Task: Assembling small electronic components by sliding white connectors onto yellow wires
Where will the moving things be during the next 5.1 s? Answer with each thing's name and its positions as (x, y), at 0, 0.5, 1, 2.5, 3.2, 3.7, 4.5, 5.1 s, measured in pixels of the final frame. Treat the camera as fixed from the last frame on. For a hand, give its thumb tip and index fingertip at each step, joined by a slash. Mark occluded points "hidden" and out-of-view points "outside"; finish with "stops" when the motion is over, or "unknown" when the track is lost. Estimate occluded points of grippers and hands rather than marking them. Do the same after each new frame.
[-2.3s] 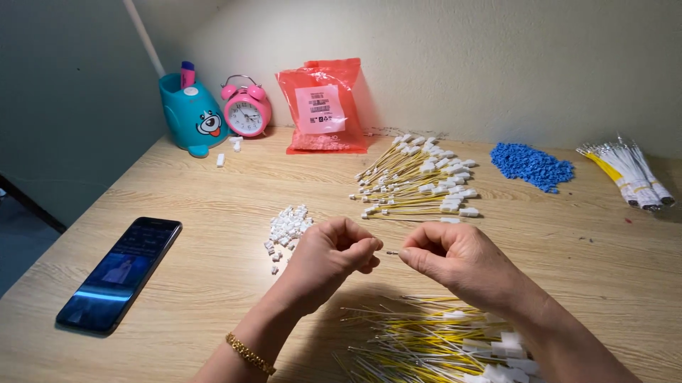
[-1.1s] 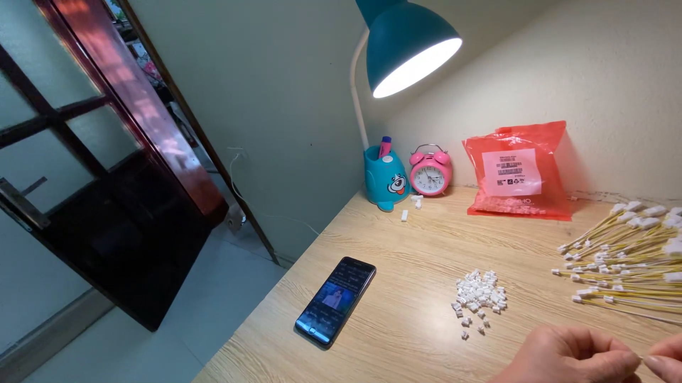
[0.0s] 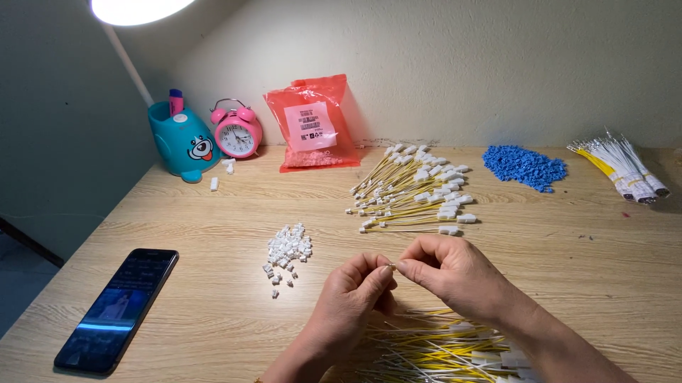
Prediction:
yellow-white wire pair with plug: (394, 265) (395, 269) (394, 269) (393, 271) (394, 268) (396, 269) (401, 253) (410, 236)
small white connector: hidden (384, 269) (390, 270) (399, 292) (381, 300) (374, 303) (379, 287) (381, 292)
left hand: (391, 268)/(391, 276) (378, 263)/(390, 260) (379, 265)/(391, 262) (384, 267)/(387, 266) (386, 265)/(387, 274) (384, 264)/(386, 276) (374, 250)/(373, 245) (182, 166)/(160, 141)
right hand: (398, 265)/(404, 276) (396, 267)/(402, 279) (400, 267)/(406, 279) (396, 272)/(409, 288) (397, 272)/(402, 280) (400, 272)/(404, 281) (408, 254)/(399, 255) (449, 265)/(440, 247)

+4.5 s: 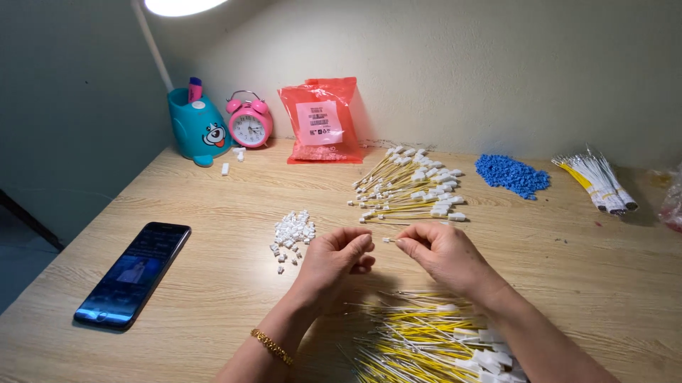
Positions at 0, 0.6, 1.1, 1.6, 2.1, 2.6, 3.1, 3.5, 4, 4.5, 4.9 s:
teal desk lamp with pen-holder base: (198, 127) (198, 127) (204, 132) (197, 128) (206, 127) (216, 153) stops
yellow-white wire pair with plug: (395, 240) (405, 225) stops
yellow-white wire pair with plug: hidden hidden hidden hidden hidden hidden hidden (433, 298) (434, 294) (429, 257) (414, 246)
left hand: (371, 237)/(370, 233) (199, 149)/(180, 125) (208, 134)/(190, 110) (200, 122)/(176, 112) (206, 130)/(180, 108) (387, 315)/(394, 301) (381, 271)/(388, 265) (373, 272)/(381, 264) (374, 271)/(381, 264) (435, 266)/(428, 247) (370, 249)/(370, 254)
right hand: (402, 241)/(394, 242) (437, 258)/(430, 242) (442, 263)/(435, 252) (430, 246)/(424, 238) (430, 243)/(423, 234) (426, 345)/(432, 333) (428, 297)/(435, 297) (464, 294)/(472, 293) (470, 301)/(478, 308) (452, 262)/(444, 258) (464, 241)/(457, 240)

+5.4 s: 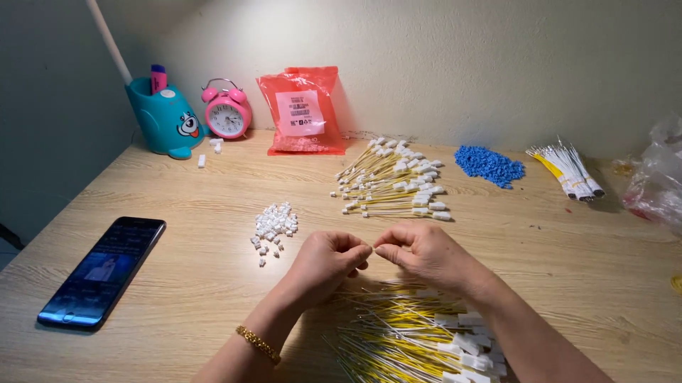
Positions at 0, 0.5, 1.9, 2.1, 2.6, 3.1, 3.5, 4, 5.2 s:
left hand: (370, 253)/(370, 254) (367, 245)/(366, 241) (363, 240)/(368, 247) (362, 239)/(367, 246) (369, 241)/(368, 239) (366, 240)/(369, 244) (369, 240)/(371, 244) (269, 262)/(254, 251) (363, 247)/(365, 245)
right hand: (378, 251)/(372, 253) (382, 248)/(381, 253) (379, 248)/(375, 249) (379, 248)/(375, 248) (379, 245)/(377, 248) (379, 242)/(374, 244) (380, 242)/(374, 241) (387, 243)/(384, 246) (379, 254)/(377, 255)

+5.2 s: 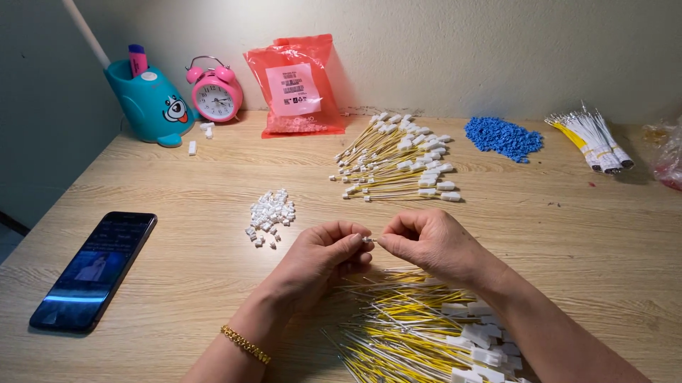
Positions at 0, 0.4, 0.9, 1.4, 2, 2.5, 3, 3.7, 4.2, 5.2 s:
yellow-white wire pair with plug: (376, 240) (375, 242) (377, 243) (376, 244) (375, 237) (375, 234) (373, 209) stops
yellow-white wire pair with plug: hidden hidden hidden hidden hidden hidden (426, 264) (430, 256) (401, 235) (403, 239)
small white connector: (367, 240) (367, 242) (369, 243) (371, 245) (372, 237) (371, 234) (359, 208) stops
left hand: (365, 238)/(368, 234) (362, 239)/(367, 235) (365, 240)/(368, 235) (368, 241)/(372, 236) (370, 237)/(372, 231) (370, 234)/(370, 232) (363, 232)/(362, 215) (360, 239)/(365, 228) (382, 233)/(376, 208) (359, 241)/(358, 245)
right hand: (382, 246)/(381, 247) (381, 246)/(379, 247) (384, 247)/(383, 249) (382, 250)/(383, 254) (379, 243)/(379, 248) (380, 237)/(380, 242) (449, 236)/(437, 234) (479, 260)/(471, 252) (438, 240)/(427, 228) (429, 224)/(420, 211)

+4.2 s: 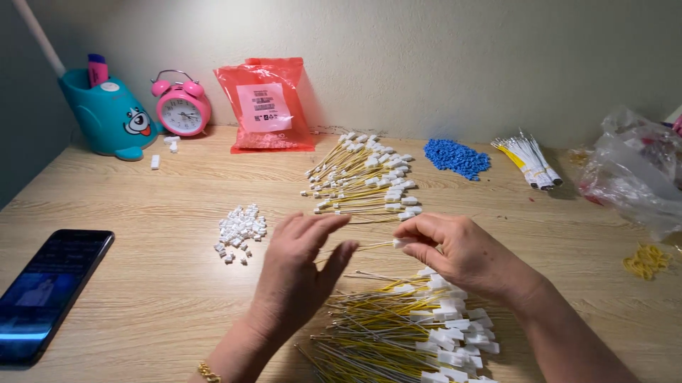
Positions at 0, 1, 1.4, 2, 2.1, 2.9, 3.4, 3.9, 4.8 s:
yellow-white wire pair with plug: (371, 246) (372, 250) (340, 244) (339, 246) (338, 246) (336, 243) (336, 241) (337, 246) (341, 244)
left hand: (354, 243)/(349, 220) (331, 253)/(330, 258) (333, 242)/(334, 244) (331, 244)/(334, 248) (331, 244)/(333, 249) (327, 243)/(328, 255) (323, 240)/(330, 248) (329, 244)/(331, 253) (250, 259)/(240, 251)
right hand: (404, 249)/(395, 239) (396, 235)/(388, 223) (345, 247)/(343, 250) (343, 248)/(343, 250) (341, 248)/(340, 246) (339, 244)/(341, 250) (342, 241)/(346, 250) (340, 246)/(344, 253) (347, 249)/(345, 252)

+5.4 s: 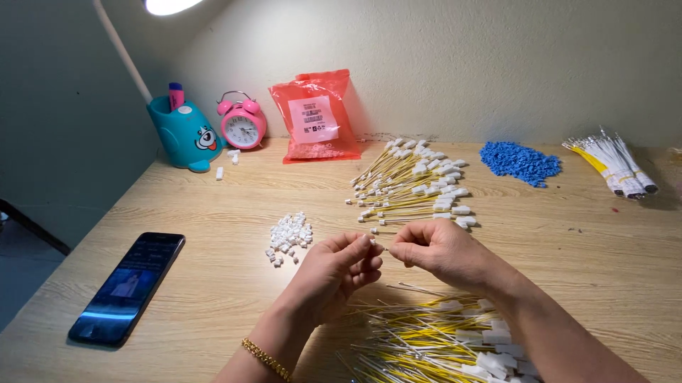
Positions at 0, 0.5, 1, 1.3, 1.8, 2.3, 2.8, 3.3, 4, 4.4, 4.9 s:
yellow-white wire pair with plug: (388, 250) (386, 247) (386, 246) (386, 245) (387, 246) (382, 241) (404, 224) (402, 220) (405, 223) (401, 223) (409, 233)
small white connector: (373, 243) (377, 244) (377, 243) (378, 243) (381, 244) (378, 239) (355, 226) (353, 227) (353, 228) (352, 227) (374, 231)
left hand: (368, 238)/(371, 245) (373, 242)/(378, 250) (373, 241)/(376, 246) (372, 242)/(377, 247) (374, 241)/(377, 250) (374, 237)/(378, 249) (350, 224)/(354, 228) (347, 226)/(354, 230) (348, 227)/(352, 230) (346, 226)/(352, 229) (373, 242)/(368, 223)
right hand: (393, 250)/(397, 260) (391, 246)/(398, 257) (391, 246)/(398, 255) (389, 244)/(398, 255) (390, 246)/(399, 257) (383, 243)/(388, 251) (444, 235)/(430, 228) (446, 219)/(441, 218) (448, 231)/(440, 201) (442, 228)/(438, 198) (463, 274)/(465, 272)

